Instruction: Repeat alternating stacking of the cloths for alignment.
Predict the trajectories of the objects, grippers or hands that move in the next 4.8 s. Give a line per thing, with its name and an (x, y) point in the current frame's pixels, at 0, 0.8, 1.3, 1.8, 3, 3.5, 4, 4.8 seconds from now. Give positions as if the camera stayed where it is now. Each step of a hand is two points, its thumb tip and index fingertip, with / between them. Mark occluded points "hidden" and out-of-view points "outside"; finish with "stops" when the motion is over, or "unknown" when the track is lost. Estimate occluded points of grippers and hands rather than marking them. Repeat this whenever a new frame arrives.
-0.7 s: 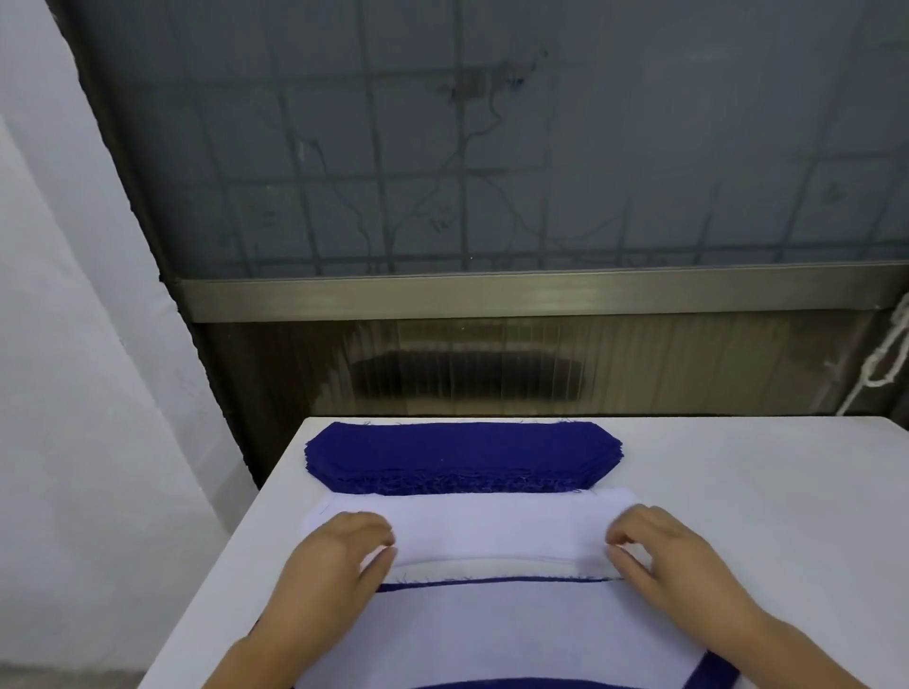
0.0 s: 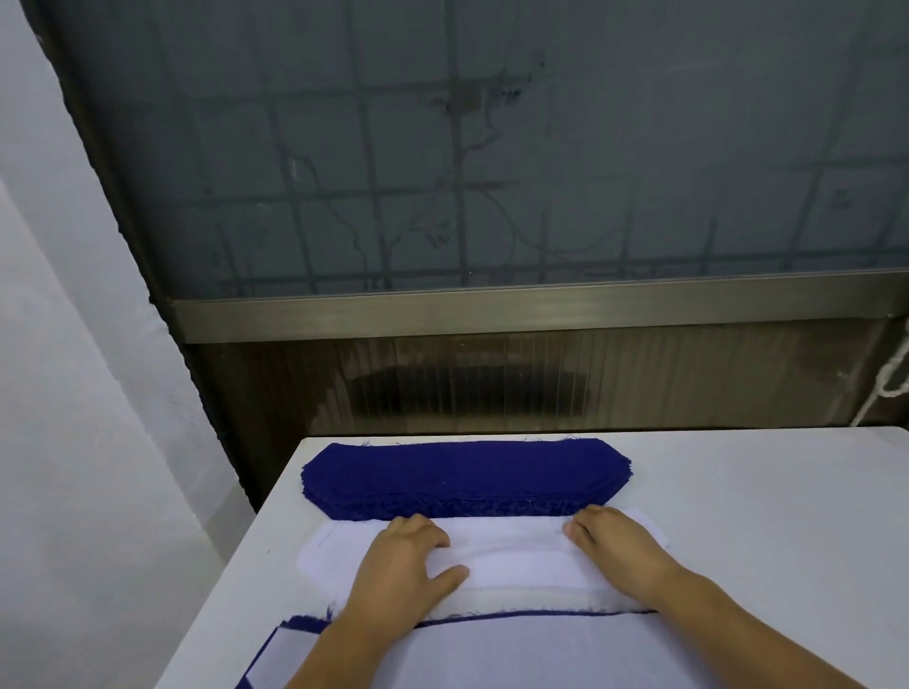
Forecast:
white cloth piece: (486, 551) (479, 553) (491, 664) (485, 687) (499, 659) (496, 661) (492, 662) hidden
left hand: (469, 563)/(458, 533) (352, 532)/(359, 521) outside (306, 643)/(298, 654) outside/(452, 609) unknown
right hand: (571, 516)/(576, 534) (600, 534)/(608, 552) (682, 655)/(662, 675) outside/(724, 648) (606, 569)/(628, 617) unknown

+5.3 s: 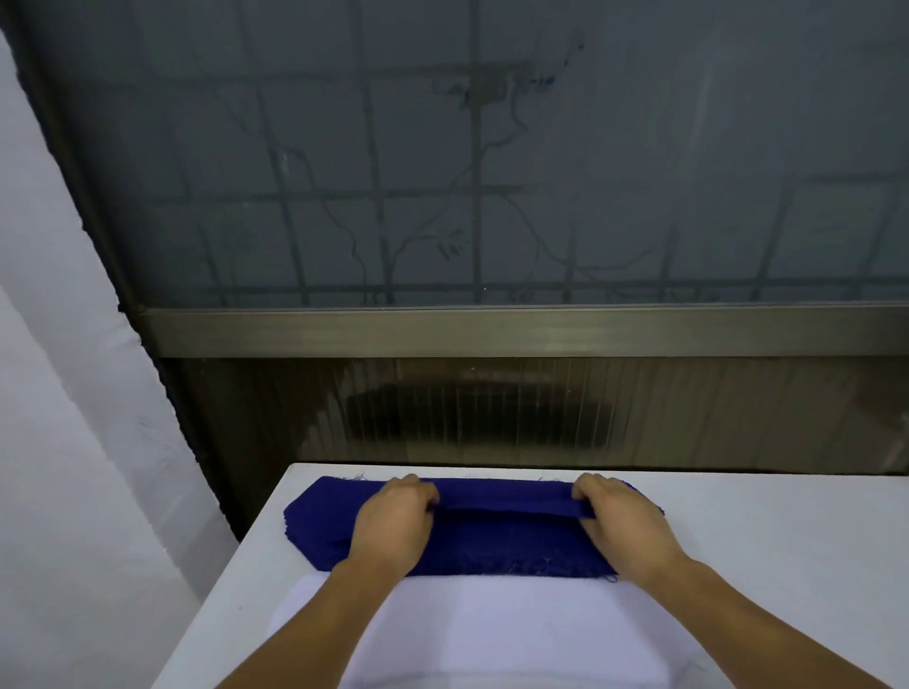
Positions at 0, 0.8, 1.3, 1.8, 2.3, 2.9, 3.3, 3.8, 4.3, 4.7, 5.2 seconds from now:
navy blue cloth piece: (476, 503) outside outside outside outside outside outside outside outside hidden hidden
navy blue cloth piece: hidden (475, 520) (475, 520) (475, 520) (475, 520) (480, 517) (484, 513) (472, 504) outside outside outside
left hand: (424, 500)/(440, 487) outside outside (406, 611)/(409, 599) (497, 531)/(487, 511) (500, 518)/(489, 503) (474, 502)/(477, 495) (342, 507)/(355, 494) outside outside outside
right hand: (577, 510)/(570, 501) outside outside (594, 582)/(582, 567) (548, 519)/(548, 517) (551, 496)/(552, 499) (542, 508)/(549, 505) (602, 507)/(582, 496) outside outside outside

